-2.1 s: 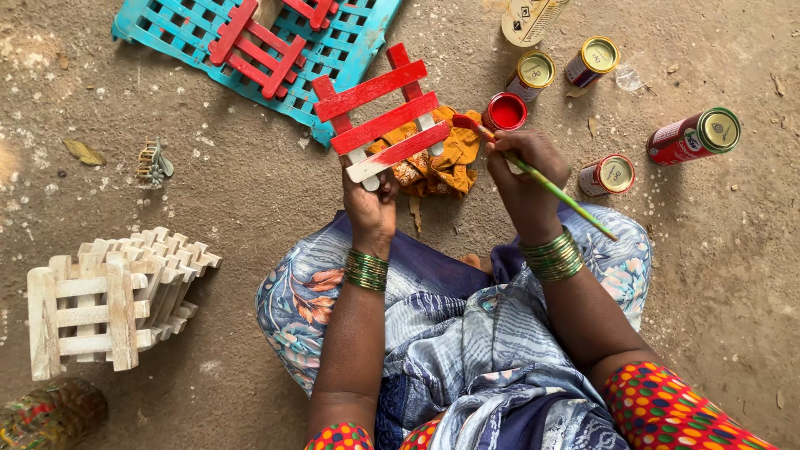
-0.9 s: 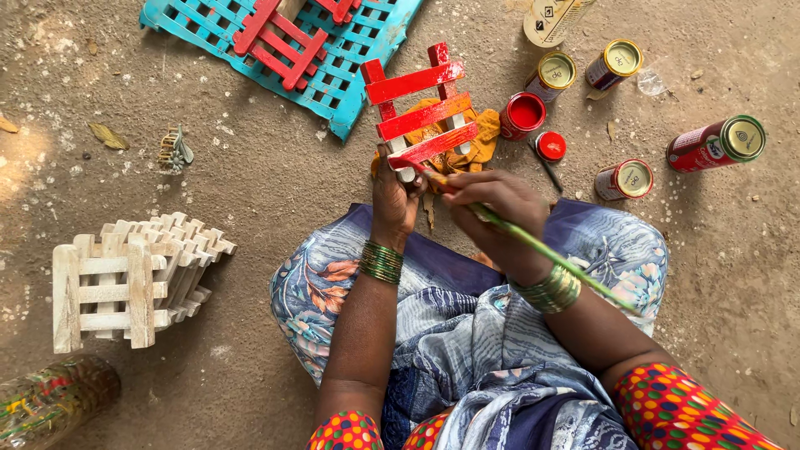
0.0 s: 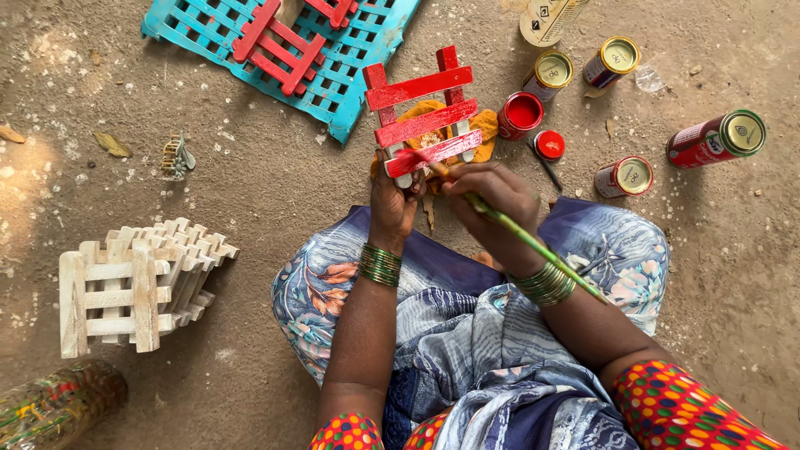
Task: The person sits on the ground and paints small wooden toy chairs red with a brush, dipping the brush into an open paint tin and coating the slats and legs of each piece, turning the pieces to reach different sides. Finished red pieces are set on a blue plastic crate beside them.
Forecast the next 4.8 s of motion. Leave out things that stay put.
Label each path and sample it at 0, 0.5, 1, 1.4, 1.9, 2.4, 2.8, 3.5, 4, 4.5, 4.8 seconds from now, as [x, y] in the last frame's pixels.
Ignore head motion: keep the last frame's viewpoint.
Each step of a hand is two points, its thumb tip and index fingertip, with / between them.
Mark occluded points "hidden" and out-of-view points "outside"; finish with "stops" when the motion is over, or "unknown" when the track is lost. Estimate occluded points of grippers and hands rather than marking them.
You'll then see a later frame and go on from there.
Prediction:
red slatted wooden toy piece: [422, 115] [412, 115] [405, 113] [396, 110] [416, 121] [413, 121] [388, 113] [398, 113] [420, 119] [431, 121] [432, 122]
green-handled paintbrush: [510, 224] [572, 197] [548, 198] [599, 183] [596, 177] [614, 177] [573, 120] [596, 118] [586, 161] [554, 205] [541, 238]
left hand: [375, 153]/[408, 159] [366, 154]/[397, 161] [360, 154]/[390, 157] [354, 154]/[384, 154] [359, 161]/[392, 159] [355, 161]/[388, 159] [354, 154]/[368, 139] [349, 161]/[368, 142] [362, 164]/[377, 149] [371, 165]/[389, 149] [374, 164]/[393, 150]
right hand: [447, 191]/[458, 188] [513, 154]/[527, 156] [488, 165]/[501, 163] [543, 152]/[561, 148] [534, 164]/[551, 157] [547, 158]/[561, 154] [542, 113]/[551, 110] [564, 108]/[572, 107] [526, 150]/[545, 144] [494, 172]/[507, 174] [466, 216]/[483, 213]

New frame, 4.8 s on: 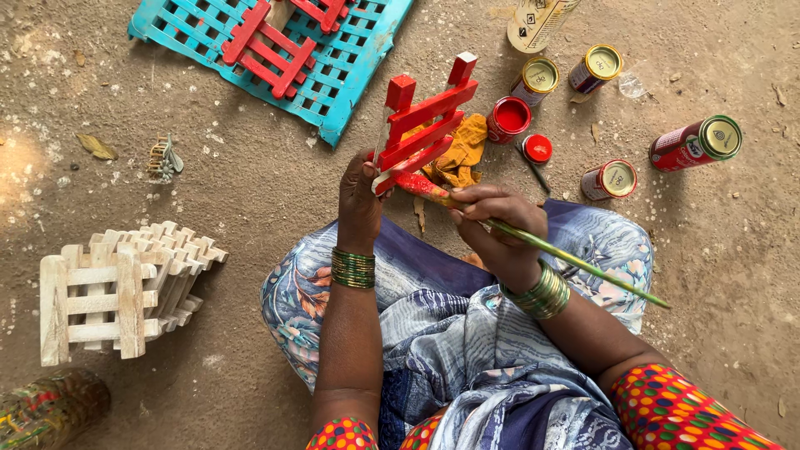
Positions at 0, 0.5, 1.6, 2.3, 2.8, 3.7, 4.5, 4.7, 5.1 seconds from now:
red slatted wooden toy piece: [422, 125] [426, 124] [427, 125] [432, 127] [429, 127] [404, 121] [392, 126] [392, 126] [396, 110]
green-handled paintbrush: [530, 239] [572, 194] [517, 234] [521, 224] [538, 223] [611, 169] [546, 131] [555, 132] [608, 160]
left hand: [365, 167]/[384, 153] [362, 163]/[379, 150] [362, 161]/[384, 144] [362, 160]/[388, 148] [358, 157]/[385, 145] [339, 156]/[369, 149] [332, 159]/[366, 159] [334, 160]/[366, 160] [340, 157]/[369, 147]
right hand: [457, 217]/[473, 214] [502, 164]/[518, 160] [438, 217]/[457, 211] [445, 202]/[459, 196] [450, 193]/[468, 188] [539, 148]/[551, 144] [521, 125]/[529, 122] [532, 127]/[540, 123] [549, 139]/[562, 135]

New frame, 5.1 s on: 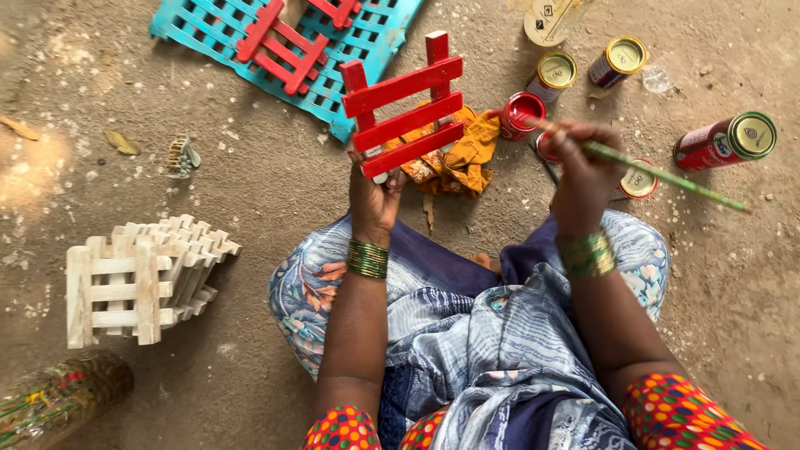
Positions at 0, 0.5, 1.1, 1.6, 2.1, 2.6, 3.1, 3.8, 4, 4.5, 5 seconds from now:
red slatted wooden toy piece: [405, 108] [409, 107] [414, 120] [418, 123] [422, 128] [427, 129] [423, 128] [394, 124] [395, 126] [406, 126] [406, 124]
green-handled paintbrush: [622, 160] [522, 217] [491, 218] [472, 229] [480, 225] [497, 223] [494, 228] [586, 131] [563, 128] [587, 125] [567, 206]
left hand: [349, 155]/[379, 144] [349, 156]/[381, 142] [351, 152]/[379, 150] [356, 153]/[384, 153] [358, 155]/[379, 152] [362, 153]/[382, 152] [361, 152]/[382, 150] [338, 154]/[361, 154] [339, 154]/[362, 153] [346, 150]/[368, 150] [343, 155]/[365, 144]
right hand: [561, 138]/[575, 133] [450, 198]/[469, 191] [431, 198]/[441, 193] [422, 199]/[432, 194] [424, 199]/[433, 195] [440, 201]/[448, 195] [429, 196]/[441, 191] [554, 123]/[563, 119] [538, 123]/[543, 118] [566, 120]/[571, 115] [514, 178]/[528, 178]

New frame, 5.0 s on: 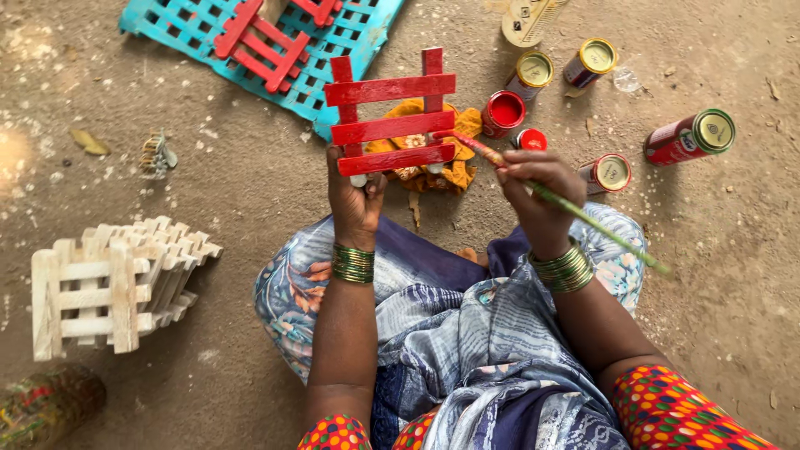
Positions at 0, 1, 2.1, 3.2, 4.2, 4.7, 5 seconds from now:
red slatted wooden toy piece: [391, 121] [387, 123] [389, 135] [391, 124] [405, 129] stops
green-handled paintbrush: [551, 198] [526, 202] [512, 210] [489, 218] [524, 185] [529, 178] [542, 186]
left hand: [329, 152]/[350, 141] [331, 151]/[352, 150] [335, 155]/[352, 160] [336, 149]/[356, 152] [343, 148]/[363, 150] stops
right hand: [500, 171]/[514, 171] [477, 171]/[486, 168] [469, 181]/[472, 177] [449, 179]/[453, 179] [462, 177]/[467, 173] [459, 171]/[463, 171] [480, 168]/[494, 164]

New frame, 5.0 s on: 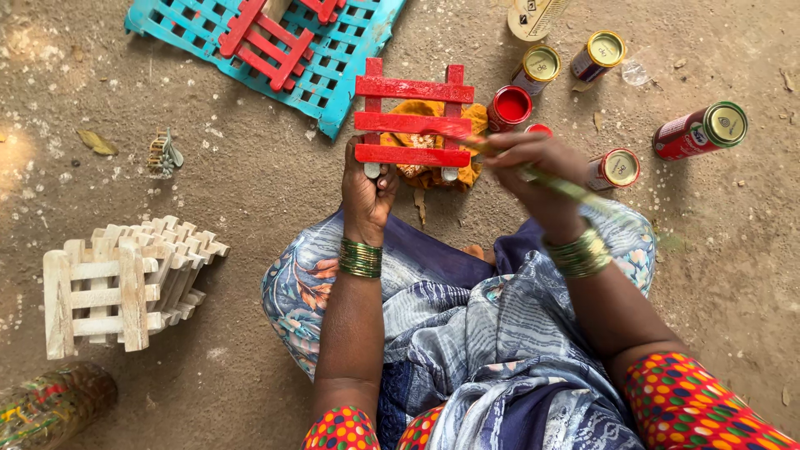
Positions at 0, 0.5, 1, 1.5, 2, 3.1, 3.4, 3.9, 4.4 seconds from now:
red slatted wooden toy piece: [412, 121] [413, 121] [410, 123] [421, 133] [419, 129] [424, 135] [428, 136] [430, 134] [422, 129]
green-handled paintbrush: [550, 183] [574, 200] [539, 198] [509, 191] [513, 198] [522, 198] [494, 200] [503, 202] [503, 198]
left hand: [351, 142]/[371, 143] [352, 144]/[369, 144] [354, 144]/[367, 145] [360, 146]/[373, 146] [355, 146]/[370, 144] [361, 146]/[374, 146] [366, 147]/[378, 144] [367, 145]/[381, 142] [359, 144]/[375, 143]
right hand: [487, 164]/[501, 161] [505, 170]/[516, 167] [480, 174]/[485, 171] [460, 183]/[464, 176] [458, 184]/[460, 179] [466, 188]/[468, 186] [437, 191]/[442, 188] [440, 190]/[448, 190] [445, 184]/[449, 178]

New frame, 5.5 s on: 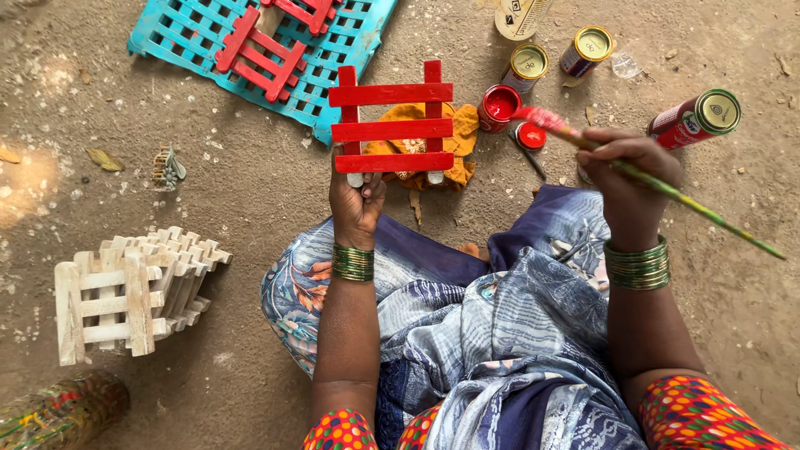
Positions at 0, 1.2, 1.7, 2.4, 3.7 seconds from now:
red slatted wooden toy piece: [392, 126] [375, 126] [376, 118] [378, 133] [383, 127]
green-handled paintbrush: [648, 180] [575, 166] [561, 174] [592, 152] [567, 114]
left hand: [335, 152]/[357, 158] [335, 155]/[354, 154] [340, 154]/[358, 145] [339, 158]/[358, 153] [352, 157]/[368, 146]
right hand: [580, 155]/[598, 151] [517, 158]/[527, 147] [504, 158]/[514, 150] [545, 135]/[555, 128] [540, 108]/[548, 106]

